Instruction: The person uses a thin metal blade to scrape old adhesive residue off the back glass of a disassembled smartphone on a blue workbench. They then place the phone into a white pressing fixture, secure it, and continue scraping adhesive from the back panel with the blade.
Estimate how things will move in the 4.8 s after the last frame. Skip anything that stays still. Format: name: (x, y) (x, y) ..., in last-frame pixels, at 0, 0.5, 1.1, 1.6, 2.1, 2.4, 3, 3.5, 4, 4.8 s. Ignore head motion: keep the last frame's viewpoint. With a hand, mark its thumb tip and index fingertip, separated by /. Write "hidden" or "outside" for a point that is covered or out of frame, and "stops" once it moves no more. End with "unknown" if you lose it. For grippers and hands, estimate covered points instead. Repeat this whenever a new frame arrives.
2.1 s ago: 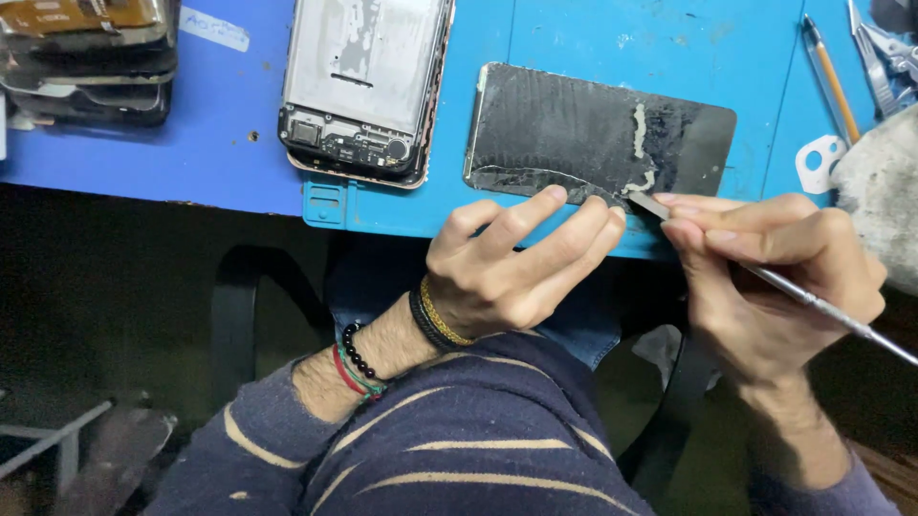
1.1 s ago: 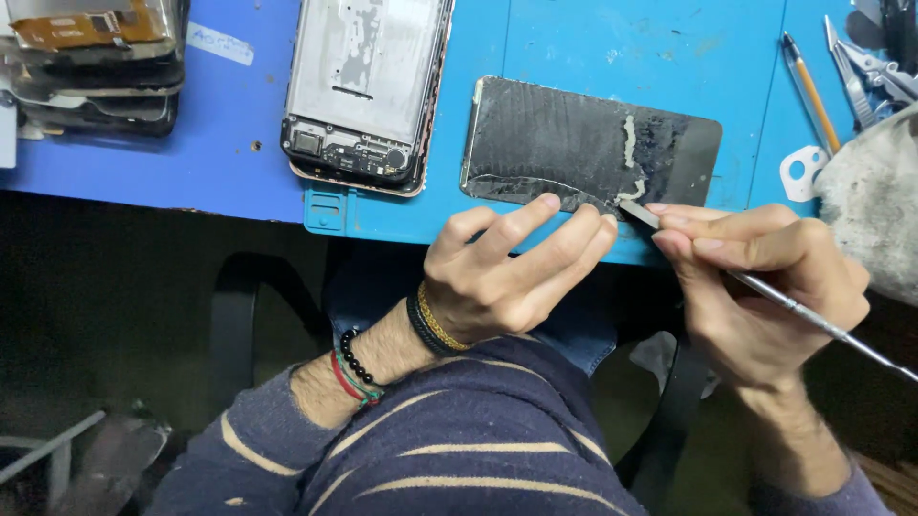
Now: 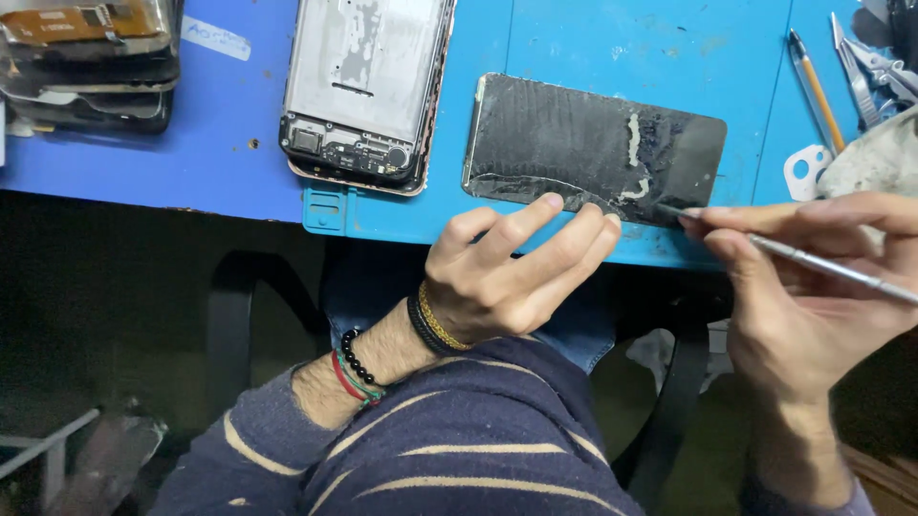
thin metal scraper blade: (789, 252) (771, 263) (775, 255) (770, 261) (769, 267) (768, 269) (767, 272) (768, 275) (759, 283) (766, 288)
right hand: (728, 213)/(798, 205) (703, 224)/(757, 235) (705, 220)/(756, 245) (677, 211)/(733, 240) (688, 215)/(744, 245) (687, 219)/(742, 249) (684, 220)/(742, 250) (686, 228)/(738, 251) (661, 224)/(712, 248) (669, 216)/(726, 253)

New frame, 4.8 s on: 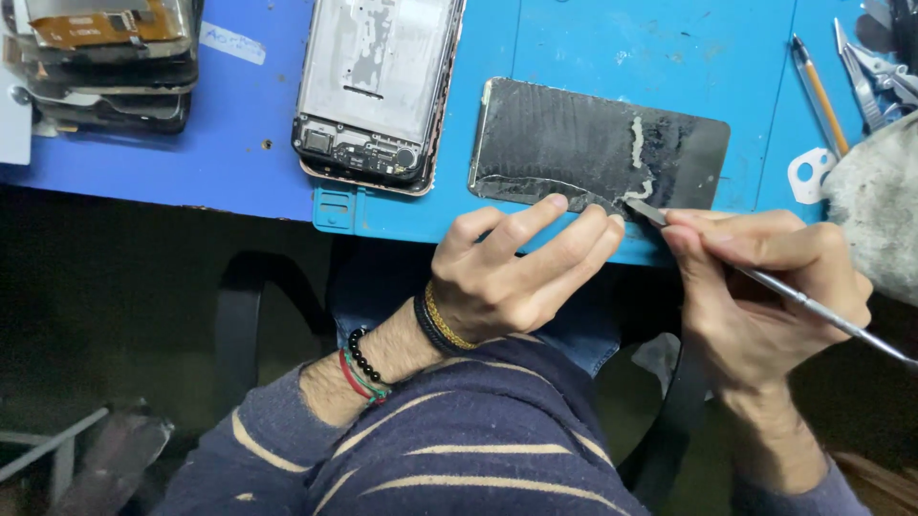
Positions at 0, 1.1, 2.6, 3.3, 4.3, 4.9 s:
thin metal scraper blade: (772, 282) (788, 290) (785, 289) (783, 293) (786, 305) (781, 315)
right hand: (675, 213)/(731, 248) (703, 224)/(756, 261) (695, 223)/(751, 264) (686, 220)/(738, 261) (671, 218)/(724, 247) (666, 219)/(714, 249)

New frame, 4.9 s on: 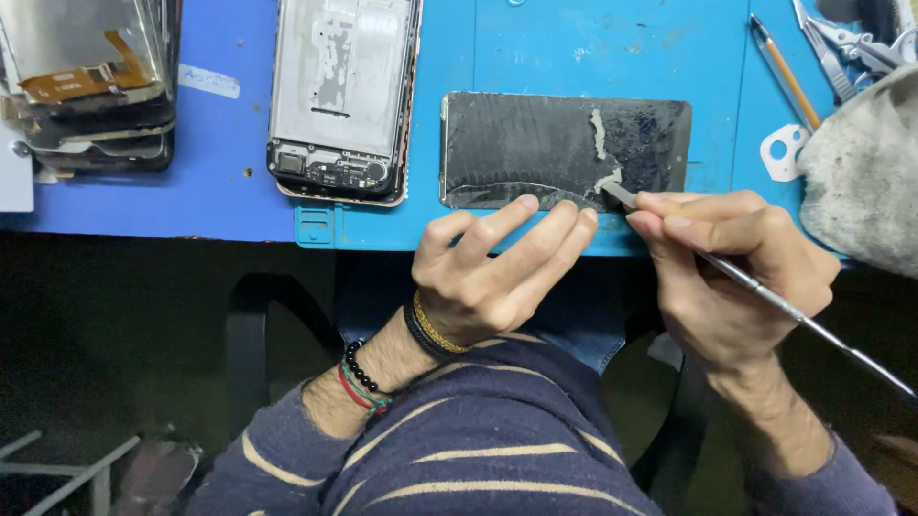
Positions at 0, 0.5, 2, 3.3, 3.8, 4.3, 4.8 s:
thin metal scraper blade: (759, 288) (797, 247) (785, 252) (761, 245) (762, 242) (742, 243) (749, 242)
left hand: (557, 241)/(589, 213) (558, 243)/(593, 213) (568, 244)/(587, 241) (581, 246)/(619, 220) (576, 248)/(617, 221) stops
right hand: (639, 204)/(686, 229) (729, 208)/(791, 211) (689, 208)/(747, 215) (668, 206)/(720, 221) (676, 203)/(726, 221) (644, 205)/(703, 226) (670, 201)/(716, 232)

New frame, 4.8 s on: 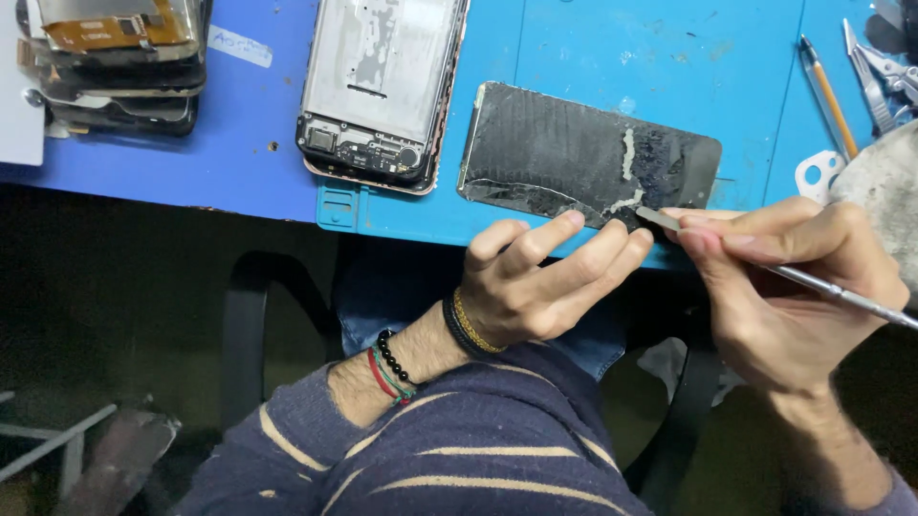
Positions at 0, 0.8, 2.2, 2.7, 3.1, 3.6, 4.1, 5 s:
right hand: (703, 221)/(748, 256) (687, 220)/(741, 252) (688, 221)/(744, 252) (697, 225)/(749, 261) (693, 218)/(753, 254) (698, 225)/(756, 249) (681, 217)/(736, 255) (682, 219)/(739, 256)

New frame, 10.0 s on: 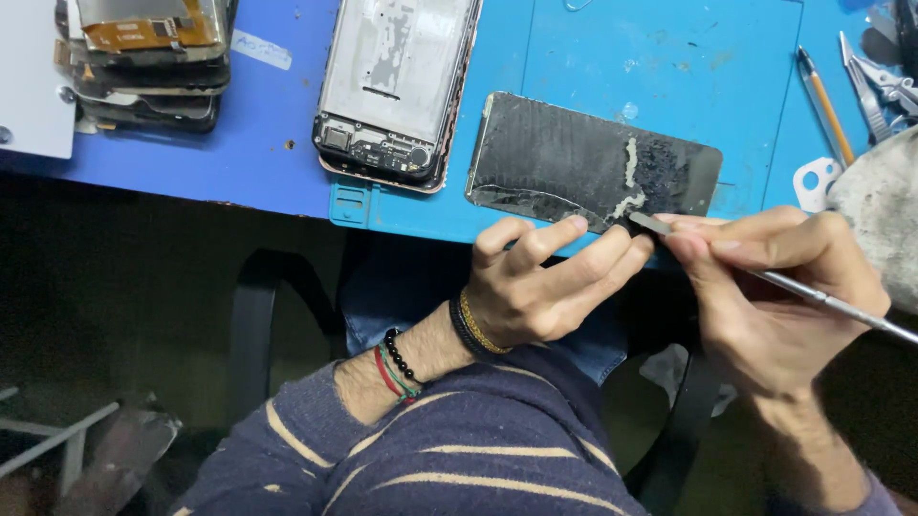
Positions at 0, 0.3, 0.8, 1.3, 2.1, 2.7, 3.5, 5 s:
thin metal scraper blade: (776, 280) (773, 278) (771, 271) (789, 242) (759, 247) (759, 253) (764, 255) (765, 264)
right hand: (687, 231)/(740, 262) (682, 226)/(733, 261) (662, 216)/(718, 244) (709, 220)/(772, 228) (679, 215)/(730, 237) (686, 219)/(735, 245) (695, 217)/(752, 252) (687, 222)/(737, 256)

